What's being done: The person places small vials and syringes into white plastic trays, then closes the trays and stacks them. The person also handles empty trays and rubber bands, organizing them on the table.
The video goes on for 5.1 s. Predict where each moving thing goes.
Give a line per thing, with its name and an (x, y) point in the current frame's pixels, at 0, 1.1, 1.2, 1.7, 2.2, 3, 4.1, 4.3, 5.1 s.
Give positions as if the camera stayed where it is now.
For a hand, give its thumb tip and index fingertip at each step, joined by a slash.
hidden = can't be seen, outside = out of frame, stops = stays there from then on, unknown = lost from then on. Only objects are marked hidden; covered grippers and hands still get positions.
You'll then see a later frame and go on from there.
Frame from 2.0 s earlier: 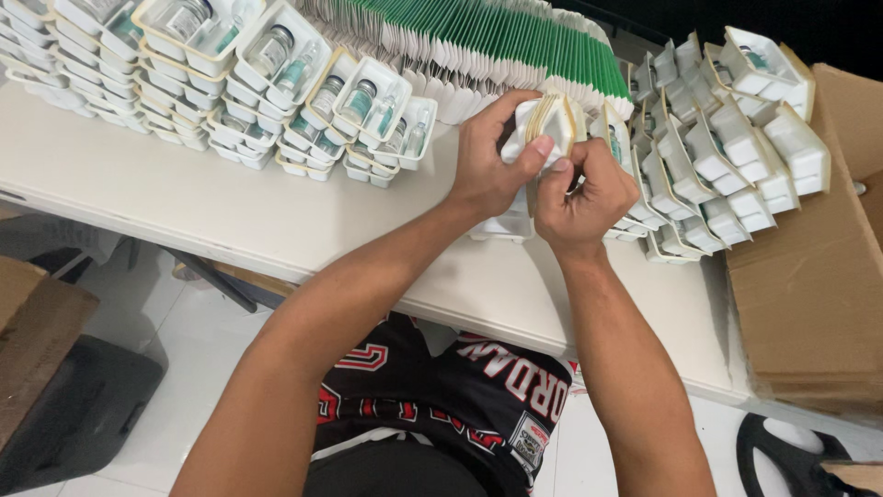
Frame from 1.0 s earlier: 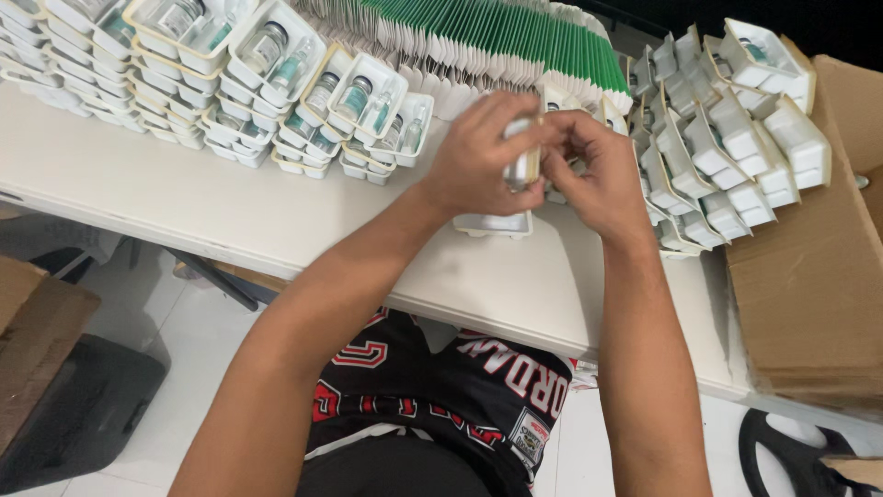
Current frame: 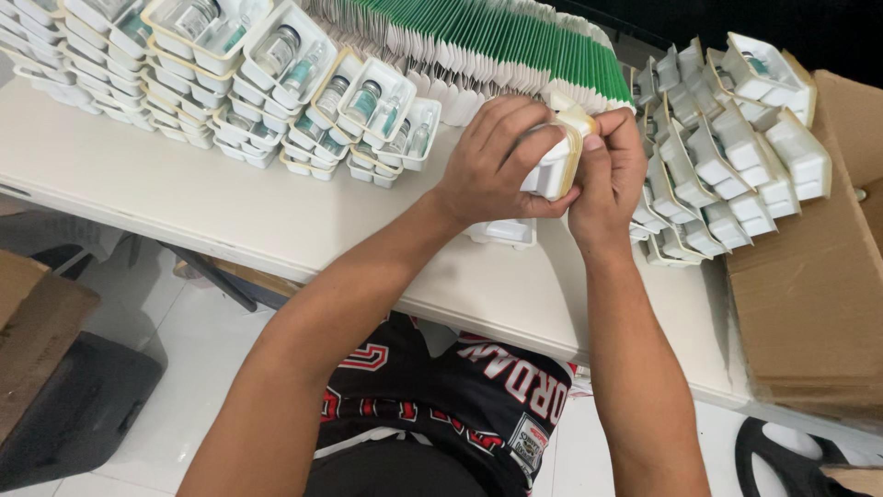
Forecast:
nested stack of empty white trays: (555, 157) (491, 110) (488, 109) (498, 116) (502, 116) (507, 120) (500, 112) stops
empty tray with yellowish rim: (573, 121) (566, 143) (566, 150) (543, 248) (511, 272) (512, 264) (477, 240) (477, 246) (482, 213)
empty white plastic tray: (501, 228) (501, 228) (501, 228) (501, 228) (501, 228) (489, 218) (513, 198) hidden hidden
left hand: (579, 187)/(559, 130) (536, 130)/(478, 70) (535, 130)/(476, 67) (540, 140)/(487, 70) (541, 140)/(491, 72) (544, 146)/(501, 76) (537, 142)/(494, 71) stops
right hand: (595, 133)/(586, 143) (620, 137)/(612, 143) (618, 139)/(608, 141) (575, 191)/(548, 187) (525, 239)/(502, 226) (496, 233)/(484, 205) (493, 204)/(494, 186) (487, 222)/(494, 201) (492, 209)/(480, 184)

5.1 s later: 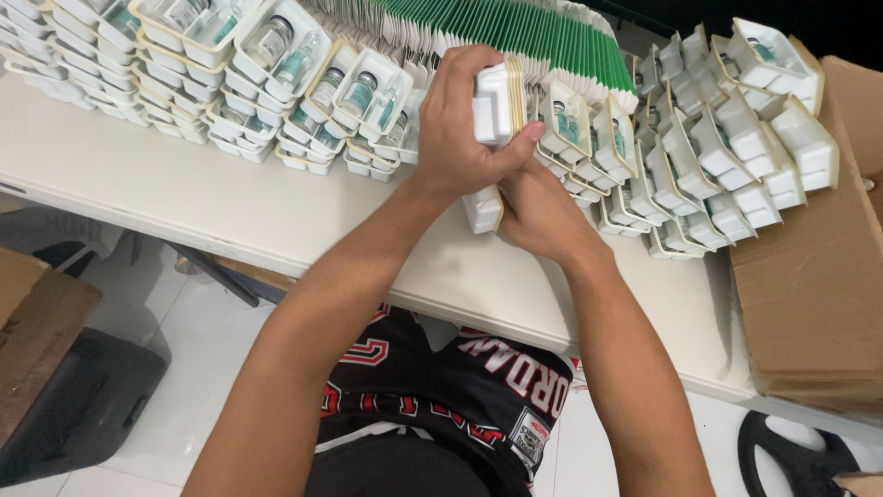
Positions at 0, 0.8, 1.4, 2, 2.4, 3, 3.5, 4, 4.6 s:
nested stack of empty white trays: (499, 102) (476, 90) (472, 80) (476, 83) (477, 85) (482, 87) (494, 96) (499, 101) (502, 102)
empty tray with yellowish rim: (483, 207) (454, 206) (452, 199) (452, 199) (452, 199) (449, 209) stops
empty white plastic tray: hidden (487, 209) (488, 206) (484, 201) (492, 208) (521, 232) stops
left hand: (538, 126)/(495, 58) (517, 107)/(466, 43) (513, 94)/(462, 37) (516, 97)/(466, 40) (518, 99)/(468, 42) (522, 102)/(476, 44) (528, 113)/(491, 55) (533, 122)/(498, 60) (536, 124)/(501, 61)
right hand: (493, 203)/(481, 177) (465, 233)/(461, 196) (497, 234)/(470, 186) (466, 231)/(467, 175) (466, 226)/(472, 214) stops

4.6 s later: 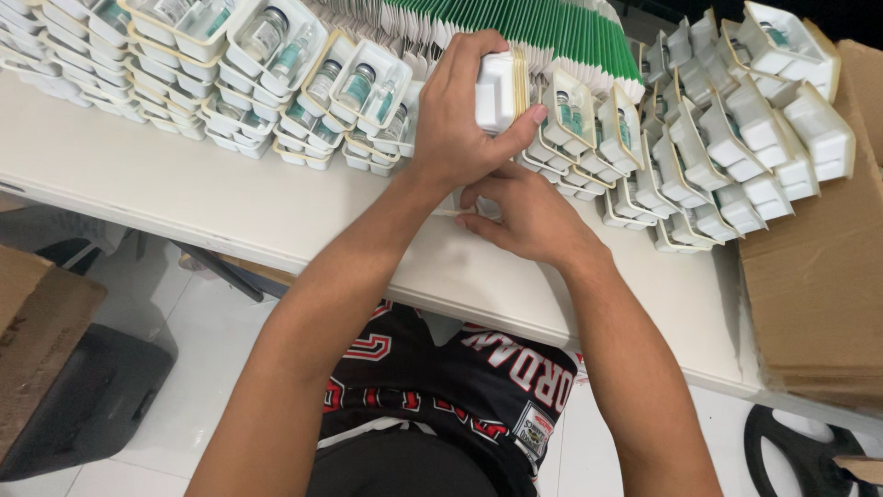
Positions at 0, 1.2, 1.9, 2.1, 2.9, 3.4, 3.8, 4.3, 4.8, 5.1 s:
nested stack of empty white trays: (502, 91) (465, 76) (472, 78) (473, 83) (503, 153) (505, 118) (514, 114) (526, 113) (532, 109) (615, 81)
empty tray with yellowish rim: (448, 203) (460, 191) (461, 195) (459, 195) (470, 209) stops
left hand: (538, 113)/(502, 48) (441, 43)/(437, 15) (462, 48)/(450, 18) (477, 54)/(460, 22) (531, 90)/(533, 121) (493, 43)/(525, 84) (534, 100)/(549, 63) (545, 126)/(550, 69) (550, 131)/(552, 56) (544, 113)/(544, 54)
right hand: (465, 226)/(470, 212) (460, 240)/(465, 202) (476, 185)/(478, 165) (473, 201)/(477, 189) (522, 197)/(522, 177) (522, 159)/(563, 133) (512, 153)/(527, 145) (544, 125)/(546, 125) (544, 137)/(547, 131) (618, 111)/(616, 117)

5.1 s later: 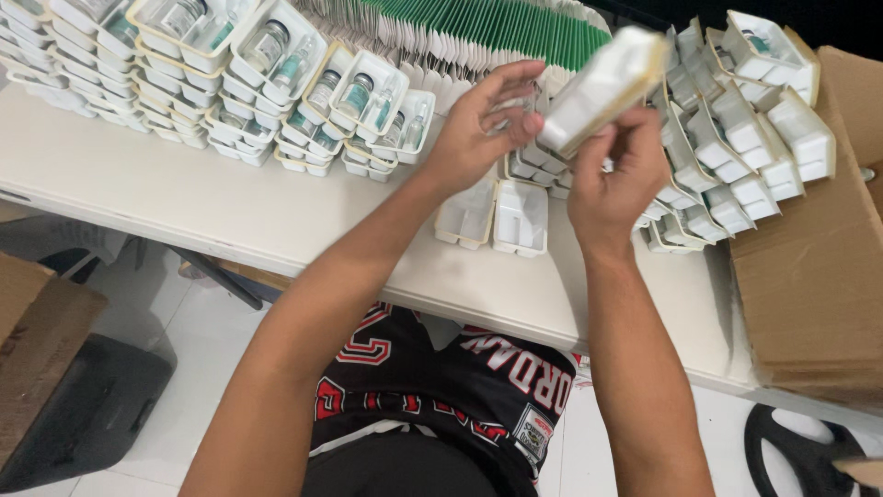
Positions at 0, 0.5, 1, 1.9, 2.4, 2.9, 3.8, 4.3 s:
nested stack of empty white trays: (603, 91) (647, 88) (631, 91) (627, 92) (641, 86) (646, 86) (637, 87) (631, 89)
stack of trays filled with vials: (535, 156) (547, 142) (544, 142) (530, 138) (532, 137) (538, 136) (530, 131) (522, 138)
left hand: (536, 123)/(535, 67) (536, 182)/(523, 103) (516, 178)/(517, 141) (518, 192)/(515, 147) (536, 153)/(502, 139) (539, 139)/(542, 123) (531, 191)/(546, 132) (496, 186)/(562, 132)
right hand: (606, 120)/(605, 126) (638, 120)/(643, 128) (624, 121)/(627, 128) (621, 120)/(623, 129) (636, 117)/(638, 122) (639, 116)/(642, 125) (631, 115)/(632, 124) (627, 118)/(629, 124)

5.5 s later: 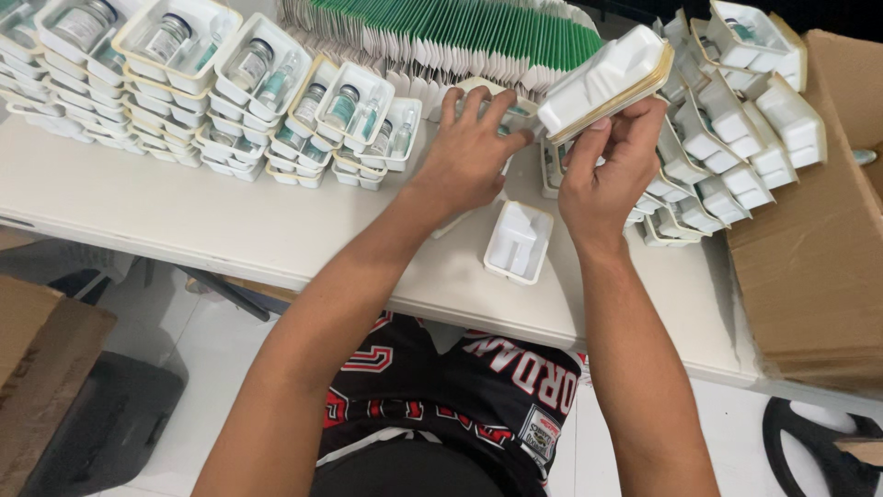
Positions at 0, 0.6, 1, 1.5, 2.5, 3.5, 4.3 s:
nested stack of empty white trays: (606, 84) (603, 85) (604, 85) (603, 86) (610, 85) (730, 84) (605, 84)
empty tray with yellowish rim: (453, 222) (466, 234) stops
stack of trays filled with vials: (483, 124) (473, 126) (469, 117) stops
stack of trays filled with vials: (555, 168) (555, 168) (555, 168) (555, 168) (555, 168) (581, 151) (559, 157)
left hand: (494, 181)/(525, 143) (490, 178)/(519, 139) (481, 170)/(506, 126) (475, 147)/(513, 98) (473, 148)/(471, 90) (536, 189)/(538, 183) (535, 187)/(529, 186)
right hand: (604, 113)/(608, 122) (603, 114)/(606, 119) (602, 114)/(606, 121) (603, 115)/(607, 119) (609, 115)/(612, 122) (708, 124)/(712, 115) (611, 109)/(617, 105)

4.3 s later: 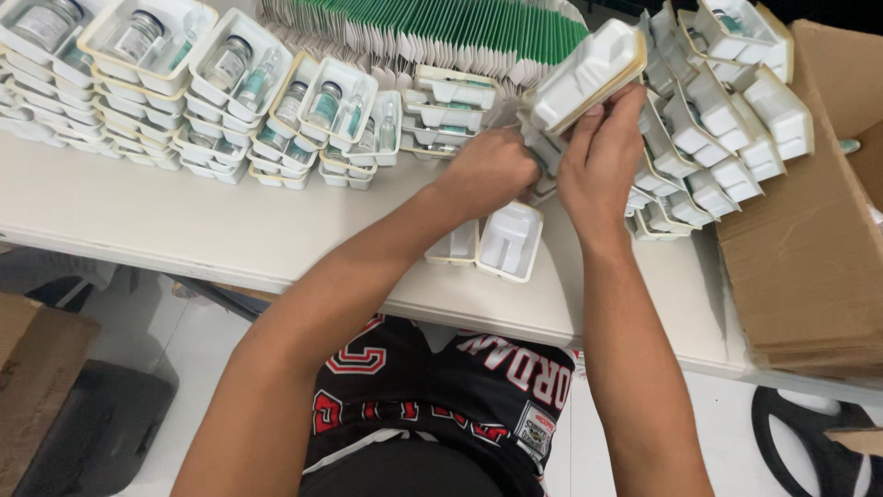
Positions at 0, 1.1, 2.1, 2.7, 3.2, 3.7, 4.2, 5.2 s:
nested stack of empty white trays: (588, 77) (600, 56) (548, 77) (557, 74) (605, 63) (596, 70) (518, 89) (527, 107)
stack of trays filled with vials: (544, 152) (533, 131) (515, 141) (515, 141) (529, 139) (520, 150) stops
left hand: (522, 183)/(516, 182) (523, 167)/(519, 156) (434, 123)/(439, 62) (447, 104)/(454, 54) (492, 169)/(529, 84) (551, 165)/(515, 41) (533, 118)/(528, 62) (533, 125)/(540, 71)
right hand: (594, 103)/(600, 98) (600, 89)/(605, 85) (564, 100)/(560, 104) (571, 99)/(568, 103) (608, 89)/(605, 98) (598, 91)/(599, 98) (534, 114)/(542, 116) (546, 110)/(550, 119)

